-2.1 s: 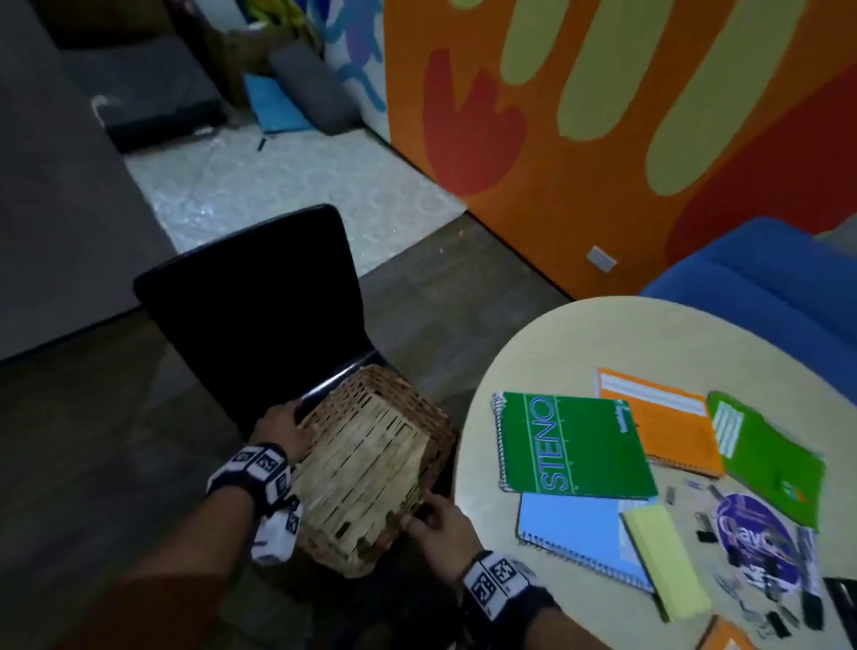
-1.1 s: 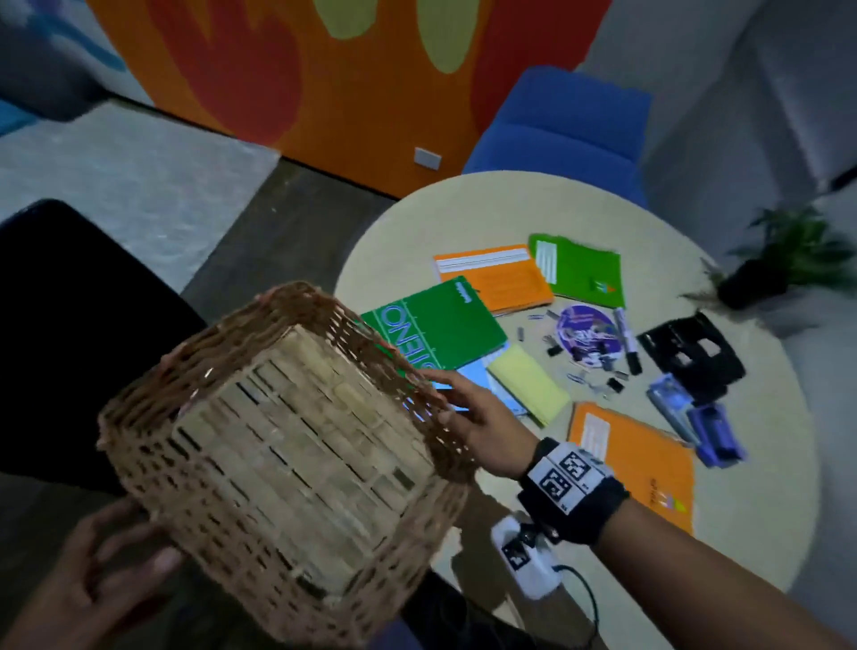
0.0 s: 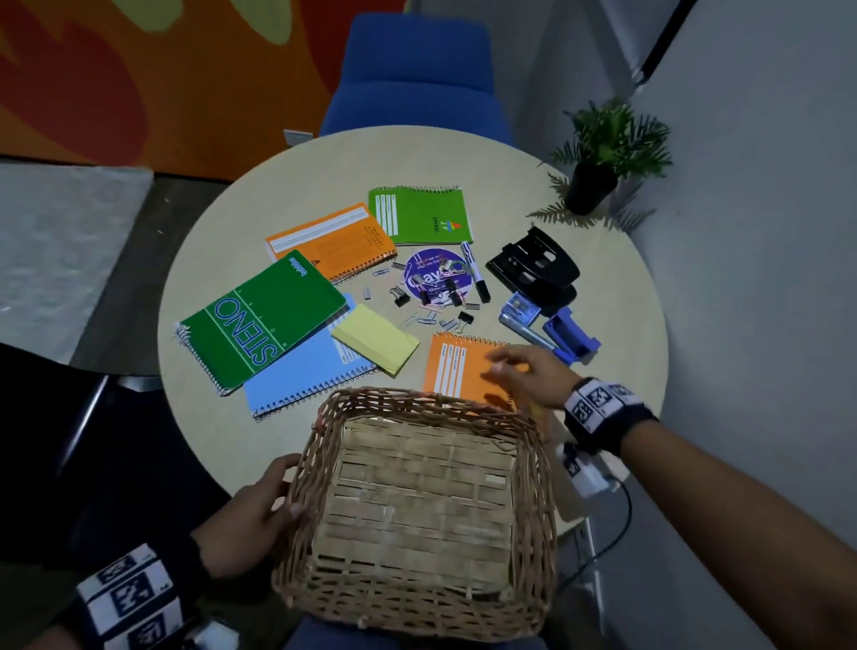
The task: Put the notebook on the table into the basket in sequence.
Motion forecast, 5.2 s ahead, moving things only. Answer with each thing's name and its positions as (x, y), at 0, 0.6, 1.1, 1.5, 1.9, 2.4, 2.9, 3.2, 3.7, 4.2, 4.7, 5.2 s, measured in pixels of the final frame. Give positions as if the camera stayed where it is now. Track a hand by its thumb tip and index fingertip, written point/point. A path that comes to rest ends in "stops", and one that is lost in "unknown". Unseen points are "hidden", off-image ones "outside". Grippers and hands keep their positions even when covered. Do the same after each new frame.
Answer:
orange JF Spiral notebook: (475, 375) (485, 367) (466, 381) (447, 484) (454, 487) (455, 489) (453, 519) (453, 519) (453, 519) hidden hidden hidden
dark green Steno notebook: (262, 320) (262, 320) (262, 320) (262, 320) (262, 320) (262, 320) (272, 318) (266, 325) (342, 390) (451, 494) (447, 501) (338, 466)
left hand: (302, 498)/(311, 458) (300, 488)/(312, 453) (403, 404)/(412, 388) (402, 466)/(408, 461) (411, 471)/(399, 467) (415, 473)/(412, 440) (220, 308)/(192, 302) (225, 320)/(205, 332) (299, 379)/(297, 372) (410, 468)/(402, 461) (414, 475)/(398, 469) (289, 324)/(280, 322)
right hand: (492, 366)/(484, 355) (505, 342)/(506, 328) (524, 408)/(520, 386) (487, 508)/(490, 460) (490, 519)/(498, 435) (458, 515)/(472, 454) (276, 340)/(273, 341) (265, 330)/(266, 348) (423, 401)/(423, 396) (513, 496)/(524, 482) (489, 512)/(453, 443) (355, 375)/(364, 356)

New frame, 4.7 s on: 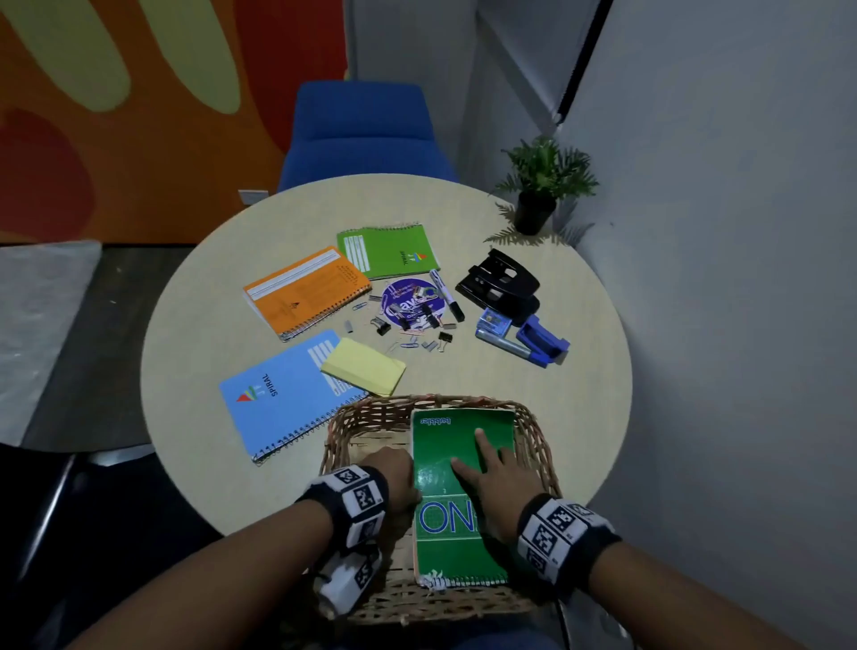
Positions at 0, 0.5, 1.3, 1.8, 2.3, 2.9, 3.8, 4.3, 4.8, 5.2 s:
dark green Steno notebook: (463, 496) (375, 454) (375, 454) (375, 454) (375, 454) (375, 454) hidden hidden hidden hidden
light blue spiral notebook: (292, 393) (300, 390) (280, 378) (441, 437) (466, 501) (469, 585) stops
orange notebook with white stripe: (307, 292) (307, 292) (307, 292) (307, 292) (307, 292) (307, 292) (303, 295) (329, 290) (473, 486) (473, 491)
left hand: (422, 491)/(404, 489) (280, 363)/(270, 363) (219, 371)/(215, 390) (358, 453)/(374, 456) (422, 510)/(408, 513) (362, 382)/(355, 393) (264, 310)/(248, 315) (284, 304)/(299, 302) (431, 475)/(431, 431) (437, 504)/(433, 462)
right hand: (498, 515)/(453, 454) (357, 396)/(361, 379) (275, 403)/(269, 398) (475, 479)/(467, 441) (517, 534)/(508, 468) (422, 374)/(420, 359) (309, 304)/(314, 312) (377, 302)/(378, 289) (519, 489)/(546, 494) (512, 498)/(520, 495)

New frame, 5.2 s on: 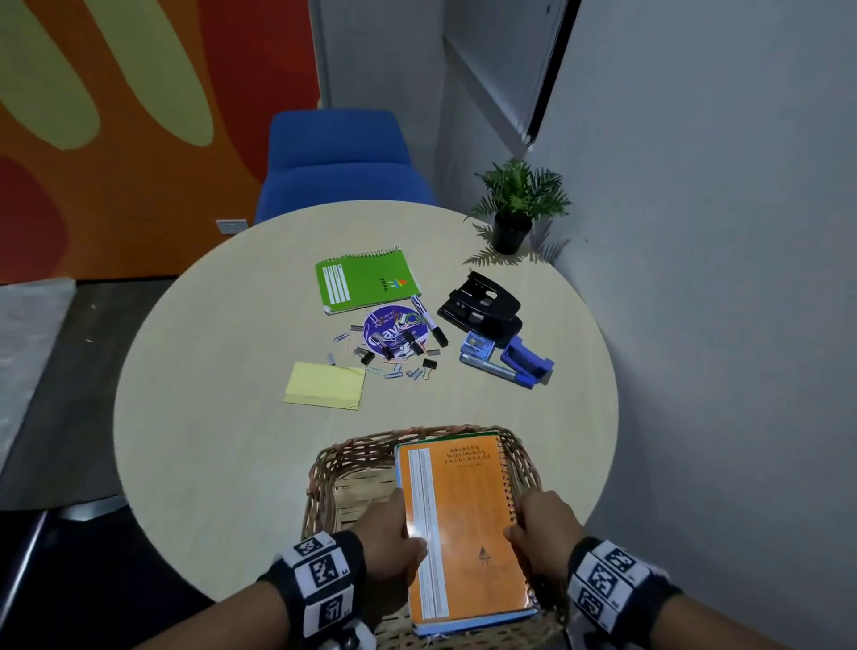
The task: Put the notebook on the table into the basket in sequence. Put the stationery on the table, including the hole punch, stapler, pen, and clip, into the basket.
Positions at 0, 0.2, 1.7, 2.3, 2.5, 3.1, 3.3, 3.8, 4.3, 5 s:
orange notebook with white stripe: (465, 529) (463, 525) hidden (478, 603) (478, 603) hidden hidden hidden hidden hidden
lime green spiral notebook: (367, 280) (367, 280) (369, 236) (464, 477) (469, 518) (468, 534) (468, 523) stops
yellow sticky note pad: (324, 386) (324, 386) (324, 386) (324, 386) (324, 386) (324, 386) (324, 386) (324, 386) (334, 389) (293, 383)
black hole punch: (481, 307) (481, 307) (481, 307) (481, 307) (481, 307) (481, 307) (481, 307) (481, 307) (473, 308) (439, 344)
left hand: (429, 544)/(423, 499) (411, 478)/(408, 466) (368, 244)/(371, 221) (422, 491)/(416, 472) (442, 563)/(426, 561) (447, 580)/(447, 535) (413, 464)/(405, 441) (311, 393)/(301, 358) (304, 401)/(297, 365) (276, 398)/(253, 380)
right hand: (506, 531)/(514, 526) (498, 476)/(504, 462) (399, 243)/(406, 250) (501, 418)/(491, 393) (490, 451)/(481, 436) (475, 454)/(469, 437) (457, 420)/(460, 406) (497, 344)/(496, 318) (487, 321)/(487, 304) (438, 306)/(452, 322)

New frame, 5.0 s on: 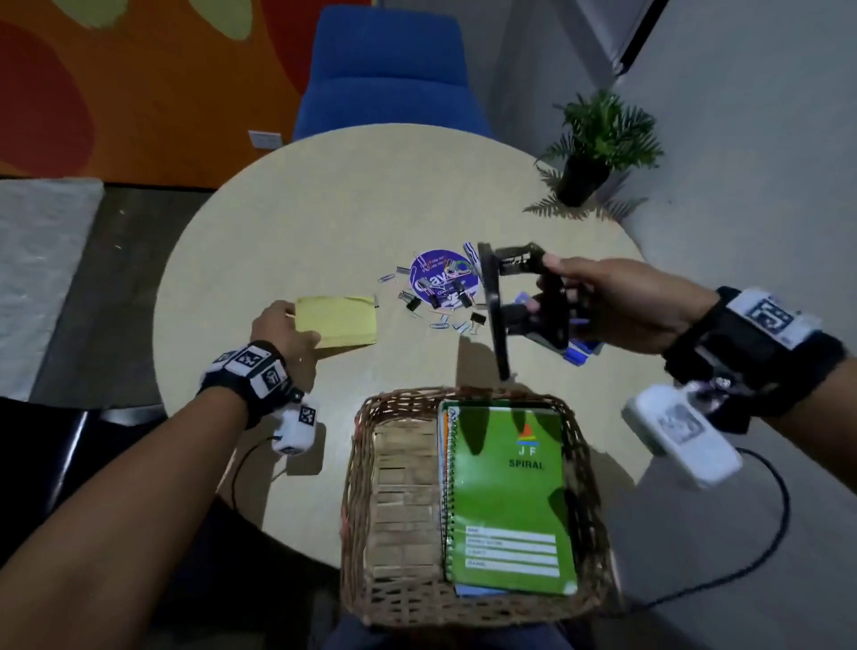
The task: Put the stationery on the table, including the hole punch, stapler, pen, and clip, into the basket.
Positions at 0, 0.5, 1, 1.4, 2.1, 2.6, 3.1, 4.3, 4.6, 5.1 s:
yellow sticky note pad: (336, 322) (342, 374) (388, 434) (399, 451) (377, 452) stops
black hole punch: (522, 306) (376, 548) stops
blue stapler: (582, 327) (582, 327) (582, 327) (582, 327) (577, 321) (426, 423) (395, 474) (406, 473) stops
small light blue sharpener: (528, 307) (528, 307) (528, 307) (528, 307) (528, 307) (528, 307) (528, 307) (539, 308) (503, 322) (413, 447)
blue-capped marker: (562, 350) (562, 350) (562, 350) (562, 350) (562, 350) (562, 350) (562, 350) (554, 364) (612, 326) (450, 365)
left hand: (319, 336)/(295, 313) (319, 378)/(327, 357) (356, 419)/(369, 418) (378, 442)/(386, 419) (296, 379)/(294, 387) (315, 469)/(318, 464) (329, 538)/(345, 511) (548, 313)/(529, 289) (514, 327)/(503, 303) (417, 447)/(421, 434)
right hand: (534, 263)/(543, 283) (395, 512)/(392, 514) (398, 520)/(409, 517) (492, 459)/(502, 481) (583, 326)/(592, 330) (436, 432)/(441, 429) (425, 482)/(407, 468) (575, 370)/(568, 369) (599, 354)/(604, 325) (450, 369)/(441, 363)

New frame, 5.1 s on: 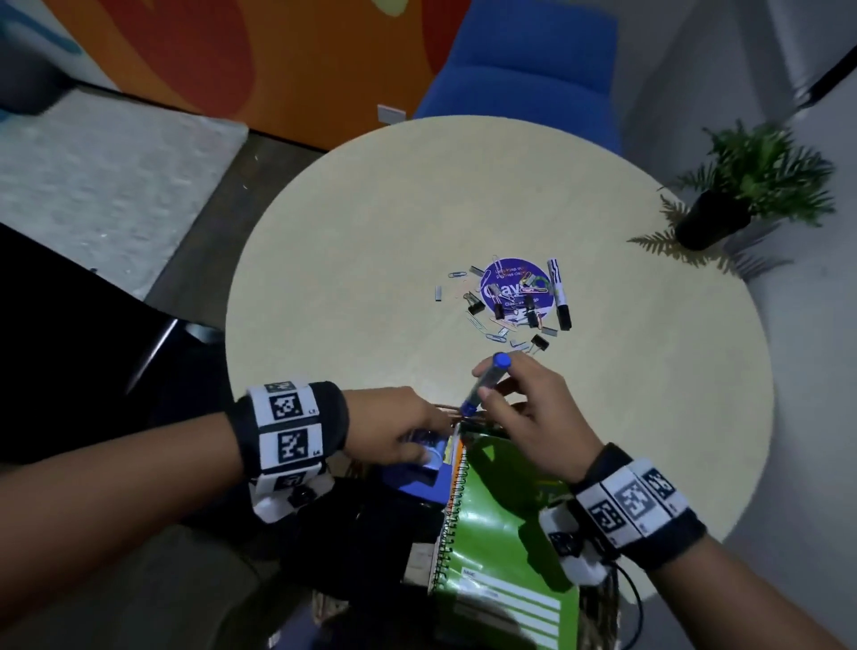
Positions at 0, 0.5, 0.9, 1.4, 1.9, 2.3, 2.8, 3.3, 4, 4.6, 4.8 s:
blue-capped marker: (485, 383) (426, 430) (398, 450) (409, 449) (409, 449) (409, 449) (421, 450) (415, 442) (412, 422) stops
white marker with black cap: (558, 293) (558, 293) (558, 293) (559, 286) (504, 399) (422, 487) (469, 495) (463, 462) (437, 444) stops
small silver staple strip: (438, 292) (438, 292) (438, 292) (438, 292) (438, 292) (438, 292) (438, 292) (438, 292) (438, 292) (436, 295) (443, 320)
left hand: (428, 455)/(438, 443) (381, 407)/(396, 413) (354, 406)/(364, 395) (316, 404)/(324, 389) (370, 397)/(382, 392) (396, 411)/(413, 411) (399, 492)/(450, 420) (389, 464)/(429, 425) (418, 337)/(419, 323) (443, 305)/(436, 299) (433, 297)/(438, 296)
right hand: (485, 388)/(477, 378) (430, 437)/(426, 422) (423, 450)/(423, 419) (551, 293)/(570, 305) (490, 428)/(489, 427) (433, 489)/(429, 495) (459, 505)/(447, 504) (455, 472)/(451, 466) (499, 399)/(497, 376) (539, 348)/(536, 340) (548, 345)/(539, 337)

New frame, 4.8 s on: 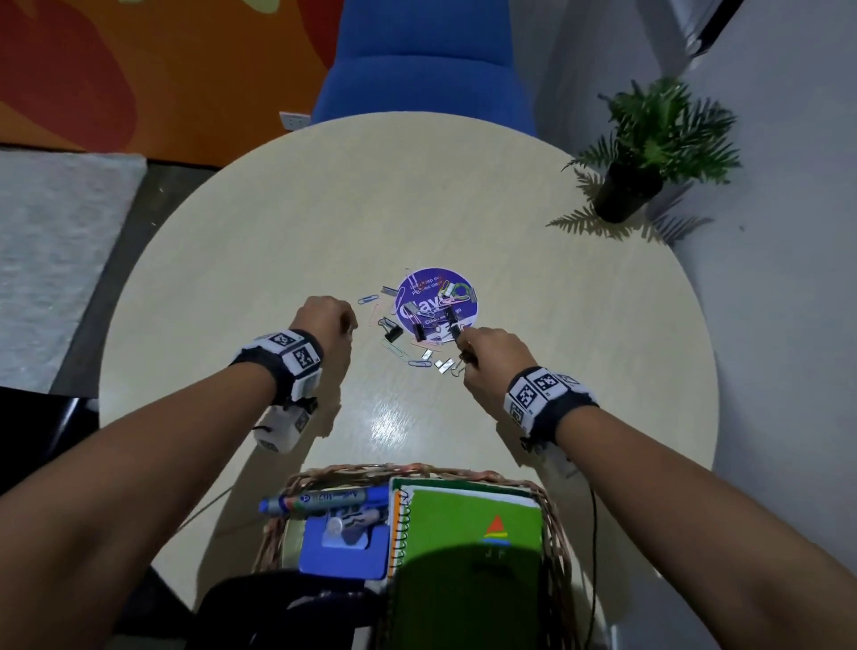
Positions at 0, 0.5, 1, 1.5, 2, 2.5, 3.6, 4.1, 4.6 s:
black binder clip: (467, 357) (508, 446) (472, 534) stops
black binder clip: (394, 332) (394, 332) (394, 332) (397, 330) (396, 324) (439, 508) (413, 555) stops
black binder clip: (455, 332) (455, 332) (455, 332) (457, 330) (461, 332) (497, 422) hidden (478, 573) (478, 573)
small black binder clip: (419, 331) (419, 331) (419, 331) (419, 331) (419, 331) (419, 331) (427, 330) (414, 318) (456, 471)
small silver staple strip: (359, 352) (386, 441) (427, 574) stops
small silver staple strip: (476, 344) (476, 344) (476, 344) (476, 344) (476, 344) (476, 344) (479, 353) (490, 358) (492, 398)
left hand: (342, 332)/(349, 328) (476, 574)/(493, 534) (434, 489)/(424, 457) (397, 329)/(409, 319) (401, 327)/(404, 322) (430, 477)/(469, 474) (423, 341)/(424, 336) (413, 329)/(418, 315) (445, 468)/(474, 471)
right hand: (475, 362)/(466, 353) (521, 461)/(501, 440) (511, 549)/(491, 516) (466, 342)/(453, 322) (464, 337)/(458, 326) (503, 437)/(491, 415) (479, 349)/(484, 349) (489, 361)/(497, 361) (495, 404)/(501, 403)

